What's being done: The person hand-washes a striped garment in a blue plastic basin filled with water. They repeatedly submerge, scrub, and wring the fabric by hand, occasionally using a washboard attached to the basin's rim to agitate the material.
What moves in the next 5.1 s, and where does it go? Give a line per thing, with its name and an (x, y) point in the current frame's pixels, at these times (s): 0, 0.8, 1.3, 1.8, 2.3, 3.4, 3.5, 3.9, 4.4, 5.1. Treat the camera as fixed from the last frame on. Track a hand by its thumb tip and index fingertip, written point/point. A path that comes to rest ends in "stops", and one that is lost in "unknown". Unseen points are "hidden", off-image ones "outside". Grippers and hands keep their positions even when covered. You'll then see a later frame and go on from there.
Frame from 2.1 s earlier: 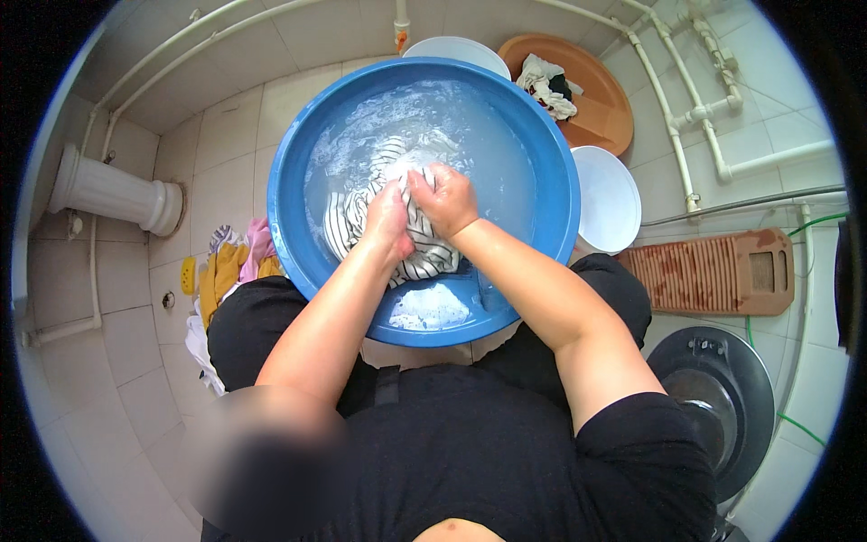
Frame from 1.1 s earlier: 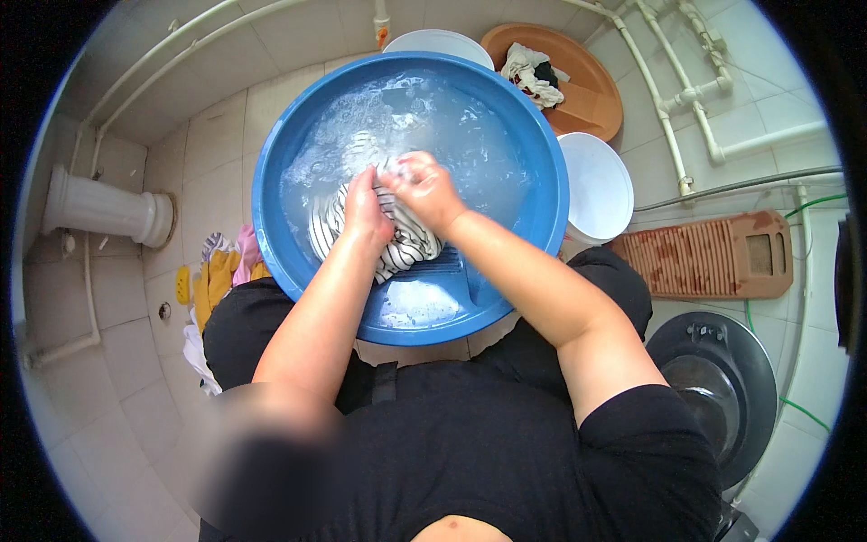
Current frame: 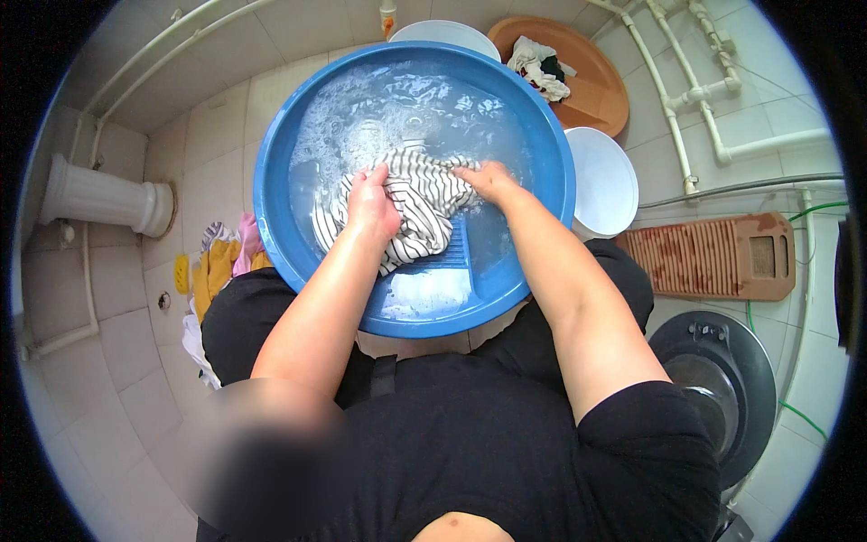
black-and-white striped garment: (406, 206) (388, 203) (405, 204) (352, 146) (352, 97) (396, 187) (399, 192) (403, 177) (422, 187) (411, 177)
left hand: (382, 163)/(376, 159) (387, 162)/(405, 165) (435, 192)/(438, 184) (283, 80)/(329, 59) (161, 64)/(194, 34) (318, 163)/(359, 146) (312, 166)/(363, 154) (382, 180)/(409, 189) (431, 176)/(448, 186) (352, 170)/(391, 168)
right hand: (449, 168)/(465, 167) (399, 175)/(408, 181) (431, 124)/(438, 134) (393, 163)/(385, 154) outside (445, 220)/(442, 192) (444, 196)/(433, 167) (384, 227)/(393, 212) (446, 146)/(454, 149) (381, 254)/(376, 230)

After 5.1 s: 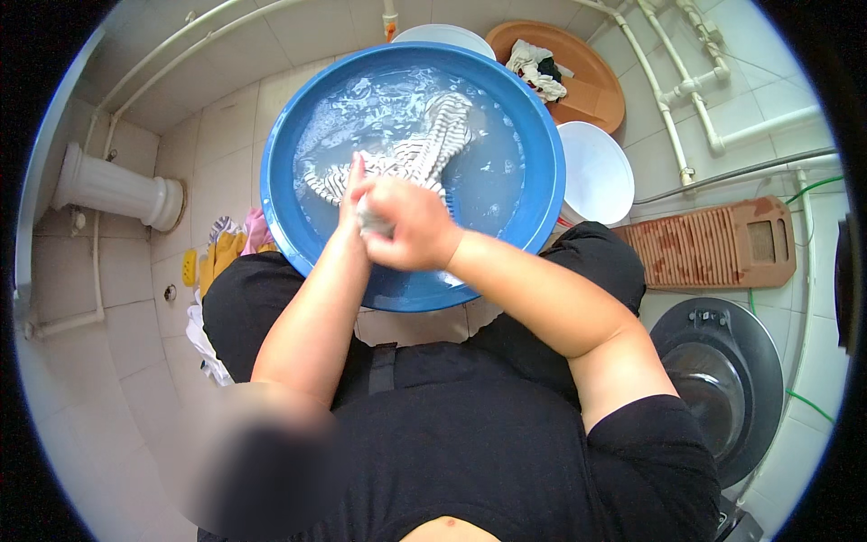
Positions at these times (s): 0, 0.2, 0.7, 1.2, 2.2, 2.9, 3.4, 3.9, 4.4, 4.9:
black-and-white striped garment: (406, 160) (411, 172) (421, 173) (414, 175) (425, 177) (408, 155) (393, 167) (377, 158) (358, 162) (365, 165)
left hand: (353, 156)/(390, 155) (397, 165)/(429, 171) (378, 157)/(405, 152) (378, 157)/(403, 150) (388, 153)/(411, 151) (355, 167)/(378, 151) (323, 138)/(317, 138) (403, 165)/(411, 177) (384, 163)/(403, 163) (385, 156)/(410, 162)
right hand: (376, 227)/(372, 203) (410, 179)/(422, 174) (472, 139)/(490, 142) (435, 154)/(440, 145) (474, 136)/(492, 126) (361, 213)/(365, 196) (465, 147)/(489, 132) (453, 136)/(467, 133) (376, 218)/(388, 214) (430, 157)/(441, 156)

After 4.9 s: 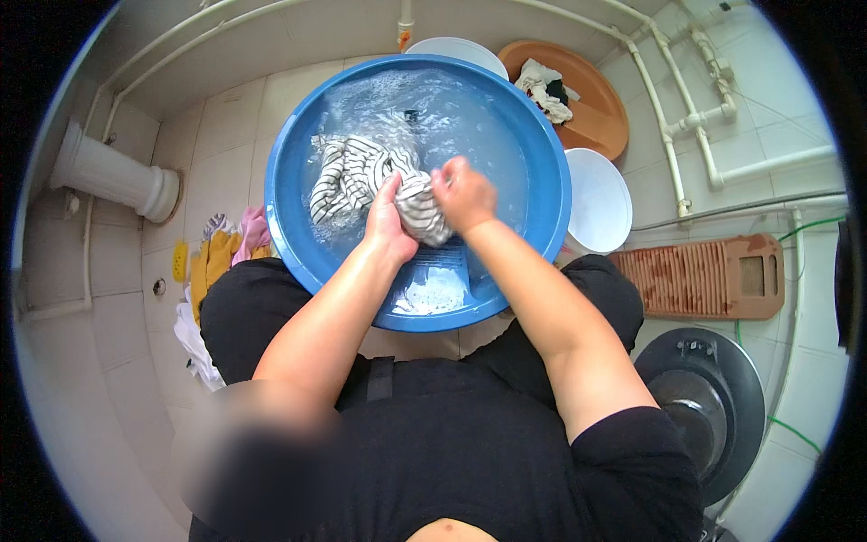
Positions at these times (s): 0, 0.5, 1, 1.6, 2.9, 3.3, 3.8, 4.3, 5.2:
black-and-white striped garment: (373, 179) (380, 176) (374, 178) (384, 172) (371, 173) (392, 171) (360, 179) (368, 171) (404, 193)
left hand: (394, 172)/(418, 179) (393, 171)/(411, 181) (406, 193)/(428, 186) (395, 171)/(411, 175) (397, 180)/(421, 183) (382, 179)/(389, 183) (365, 196)/(387, 181) (379, 183)/(403, 186) (411, 169)/(416, 168)
right hand: (439, 176)/(449, 176) (447, 179)/(454, 166) (403, 209)/(414, 202) (471, 169)/(490, 160) (417, 181)/(427, 177) (466, 184)/(487, 184) (365, 251)/(367, 226) (386, 211)/(397, 203) (462, 171)/(478, 168)

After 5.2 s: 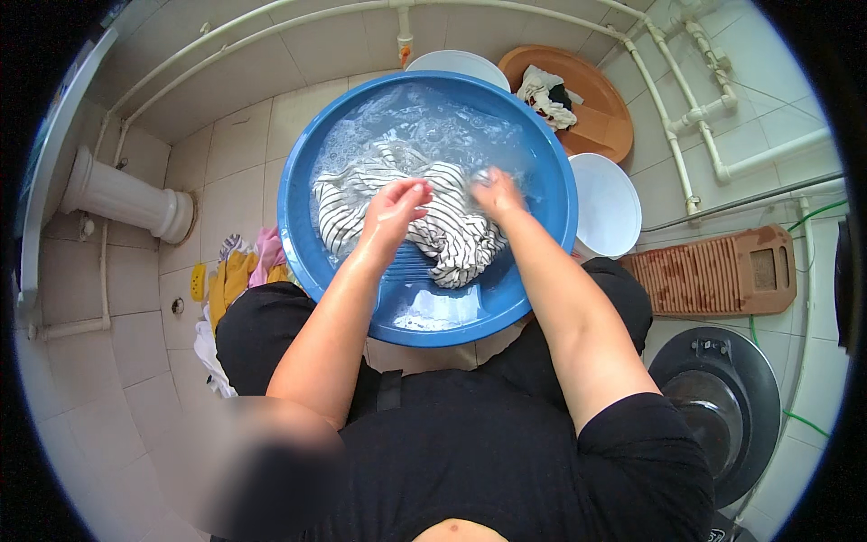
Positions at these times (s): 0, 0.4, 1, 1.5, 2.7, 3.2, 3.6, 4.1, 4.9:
black-and-white striped garment: (413, 210) (400, 209) (397, 204) (421, 225) (416, 217) (431, 237) (438, 217) (441, 213) (445, 201)
left hand: (417, 188)/(422, 186) (393, 189)/(410, 192) (401, 200)/(421, 197) (426, 202)/(420, 193) (378, 183)/(397, 187) (401, 190)/(423, 191) (414, 201)/(407, 201) (391, 172)/(416, 180) (362, 170)/(375, 175)
right hand: (469, 185)/(484, 181) (385, 267)/(373, 248) (417, 205)/(425, 201) (437, 211)/(446, 206) (367, 260)/(365, 239) (407, 188)/(417, 188) (469, 195)/(483, 178) (386, 262)/(381, 240) (491, 139)/(499, 146)

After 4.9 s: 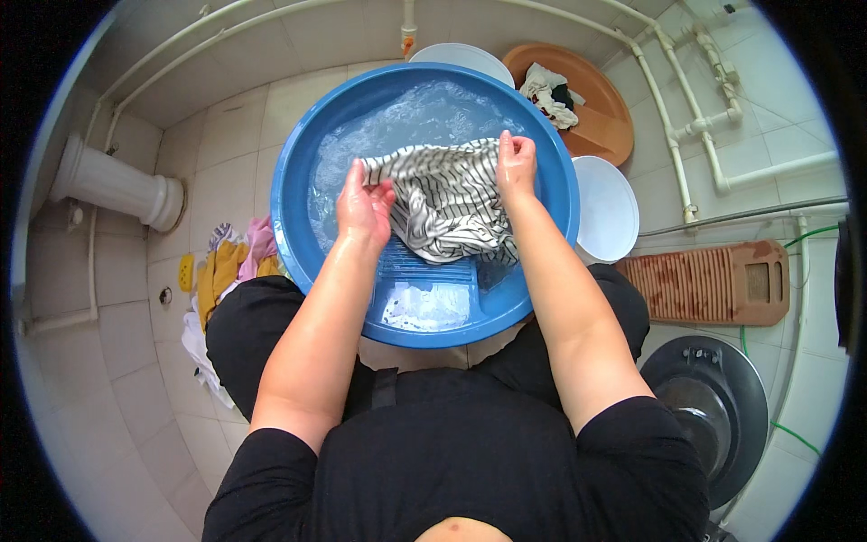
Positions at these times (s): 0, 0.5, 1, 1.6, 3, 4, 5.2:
black-and-white striped garment: (444, 198) (426, 189) (464, 176) (443, 189) (442, 190) (383, 226) (390, 222)
left hand: (360, 162)/(374, 169) (396, 221)/(385, 187) (429, 238)/(418, 196) (308, 168)/(310, 152) (420, 169)/(400, 158) (428, 285)/(425, 236) (421, 278)/(417, 251)
right hand: (494, 136)/(501, 144) (480, 185)/(498, 181) (564, 54)/(555, 60) (582, 113)/(592, 98) (442, 160)/(455, 155) (431, 271)/(441, 257) (432, 274)/(448, 269)

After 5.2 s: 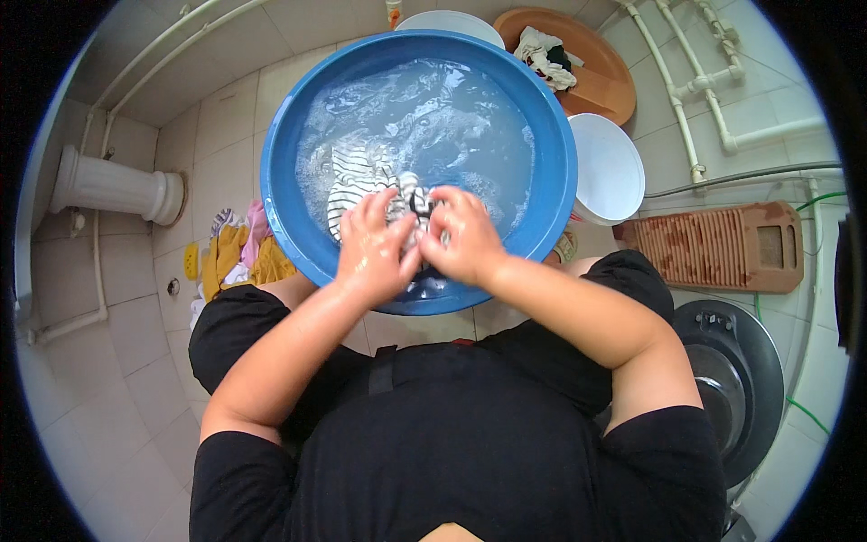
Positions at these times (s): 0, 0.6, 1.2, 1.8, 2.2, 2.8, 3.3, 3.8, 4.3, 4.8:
black-and-white striped garment: (379, 187) (384, 179) (371, 187) (372, 162) (377, 173) (417, 140) (410, 146) (386, 151) (362, 156) (385, 152)
left hand: (415, 242)/(409, 214) (414, 167)/(404, 178) (407, 231)/(402, 199) (398, 163)/(388, 175) (365, 152)/(349, 157) (345, 178)/(324, 181) (317, 128)/(321, 120) (416, 186)/(426, 188) (372, 156)/(422, 152) (413, 159)/(432, 158)
right hand: (426, 236)/(442, 232) (420, 158)/(424, 168) (423, 233)/(441, 220) (413, 164)/(422, 165) (408, 161)/(426, 139) (529, 87)/(537, 71) (501, 92)/(501, 87) (483, 191)/(483, 180) (392, 216)/(377, 196) (477, 148)/(495, 157)

